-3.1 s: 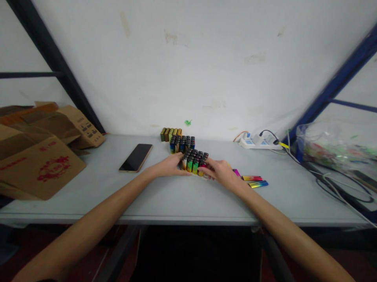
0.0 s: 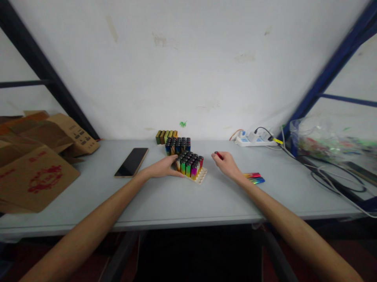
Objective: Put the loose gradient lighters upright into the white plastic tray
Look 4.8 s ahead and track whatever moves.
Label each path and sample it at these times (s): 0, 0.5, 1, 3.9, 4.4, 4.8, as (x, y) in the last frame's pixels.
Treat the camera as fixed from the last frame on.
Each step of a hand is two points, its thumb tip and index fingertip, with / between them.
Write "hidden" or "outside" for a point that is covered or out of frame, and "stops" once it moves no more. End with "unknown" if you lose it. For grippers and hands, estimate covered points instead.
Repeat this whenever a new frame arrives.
red gradient lighter: (219, 156) (218, 155) (211, 161) (207, 164) stops
magenta gradient lighter: hidden hidden hidden (226, 145) (222, 154) (221, 155)
right hand: (212, 154)/(219, 162) (210, 153)/(217, 162) (207, 156)/(213, 163) (220, 142)/(221, 150) (215, 152)/(221, 161) (213, 153)/(220, 161)

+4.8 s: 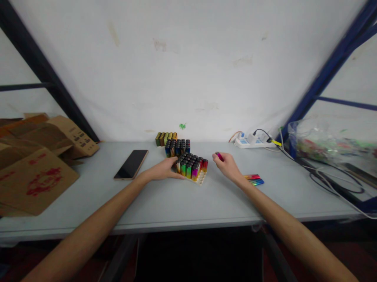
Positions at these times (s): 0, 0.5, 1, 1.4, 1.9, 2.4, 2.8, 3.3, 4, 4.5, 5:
magenta gradient lighter: (220, 157) (214, 158) (208, 167) (206, 165) (205, 166) (204, 167) (204, 167) (204, 166) (204, 166) (205, 166) hidden
red gradient lighter: (252, 176) (252, 176) (252, 176) (252, 176) (252, 176) (252, 176) (235, 169) (223, 165) (225, 153) (214, 157) (218, 156)
blue gradient lighter: (257, 182) (257, 182) (257, 182) (257, 182) (257, 182) (257, 182) (238, 175) (224, 171) stops
right hand: (212, 155)/(219, 163) (211, 155)/(215, 159) (204, 169)/(209, 170) (202, 168)/(209, 170) (200, 169)/(209, 171) (248, 183)/(241, 171) (233, 177)/(231, 170) (221, 173)/(226, 168) (219, 153)/(217, 149) (212, 159)/(212, 161) (210, 153)/(218, 164)

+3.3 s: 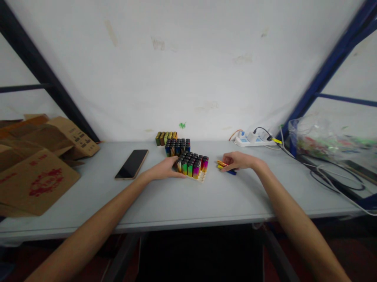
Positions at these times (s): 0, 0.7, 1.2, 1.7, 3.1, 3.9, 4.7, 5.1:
red gradient lighter: (223, 164) (224, 151) (214, 156) (218, 155) (214, 158) (203, 169) stops
blue gradient lighter: (227, 170) (227, 170) (227, 170) (227, 170) (227, 170) (227, 170) (227, 170) (220, 168)
right hand: (222, 171)/(226, 166) (218, 151)/(217, 148) (212, 158)/(212, 159) (210, 152)/(218, 163) (212, 155)/(215, 161) (203, 171)/(209, 171) (219, 166)/(224, 165) (223, 170)/(225, 167)

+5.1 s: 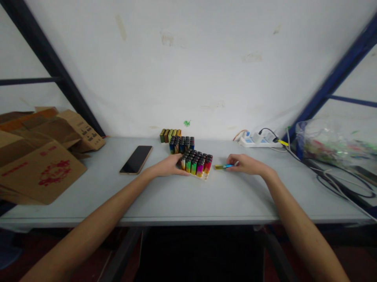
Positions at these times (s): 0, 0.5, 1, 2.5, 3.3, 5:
white tray of multicolored lighters: (196, 164) (196, 164) (196, 165) (196, 165) (196, 164) (181, 157)
magenta gradient lighter: (200, 169) (200, 169) (200, 170) (200, 169) (200, 169) (186, 161)
blue gradient lighter: (225, 167) (226, 163) (223, 162) (215, 168) (206, 168) (192, 160)
right hand: (227, 170)/(229, 167) (225, 157)/(223, 159) (220, 157)/(219, 159) (213, 166)/(220, 171) (204, 171)/(210, 170) (186, 171)/(188, 152)

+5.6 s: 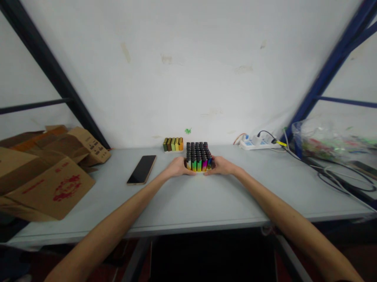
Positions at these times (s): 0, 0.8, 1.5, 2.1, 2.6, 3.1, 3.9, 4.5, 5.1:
white tray of multicolored lighters: (199, 162) (203, 162) (203, 162) (203, 162) (203, 162) (204, 162) (189, 167) (175, 157) (180, 155)
white tray of mostly blue lighters: (197, 146) (203, 147) (203, 147) (203, 147) (203, 147) (203, 147) (203, 152) (205, 153) (212, 161)
magenta gradient lighter: (204, 165) (209, 166) (209, 165) (209, 165) (209, 165) (209, 165) (193, 170) (180, 158) (186, 155)
blue gradient lighter: (210, 164) (215, 165) (214, 165) (214, 165) (214, 165) (214, 165) (199, 169) (185, 157) (190, 153)
left hand: (196, 175)/(190, 170) (201, 175)/(194, 170) (186, 161)/(180, 166) (183, 161)/(181, 166) (183, 161)/(181, 166) (190, 169)/(194, 158) (182, 178)/(185, 161) (172, 168)/(170, 153) (174, 165)/(170, 154)
right hand: (205, 175)/(205, 163) (210, 176)/(209, 164) (223, 155)/(225, 159) (222, 158)/(224, 162) (222, 158)/(224, 162) (219, 160)/(216, 166) (215, 160)/(217, 155) (208, 164)/(209, 146) (218, 158)/(219, 136)

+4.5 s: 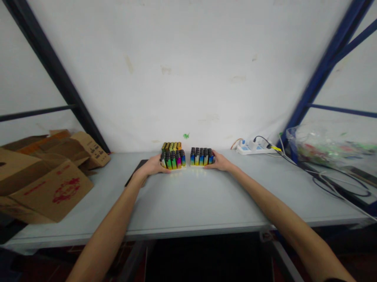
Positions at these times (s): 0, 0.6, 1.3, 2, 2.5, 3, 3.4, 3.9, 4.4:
white tray of mostly blue lighters: (202, 157) (208, 165) (208, 166) (213, 164) (218, 164) (216, 166) (215, 167) stops
left hand: (170, 171)/(168, 157) (172, 169)/(168, 158) (183, 161)/(179, 162) (199, 172)/(197, 162) (221, 180)/(207, 153) (217, 179)/(209, 154) (216, 180)/(209, 155) (214, 181)/(209, 155) (215, 181)/(204, 154)
right hand: (205, 168)/(206, 150) (214, 162)/(216, 141) (198, 167)/(196, 158) (202, 155)/(205, 152) (209, 151)/(211, 154) (210, 153)/(212, 158) (210, 153)/(213, 159) (210, 155)/(211, 159) (211, 153)/(209, 149)

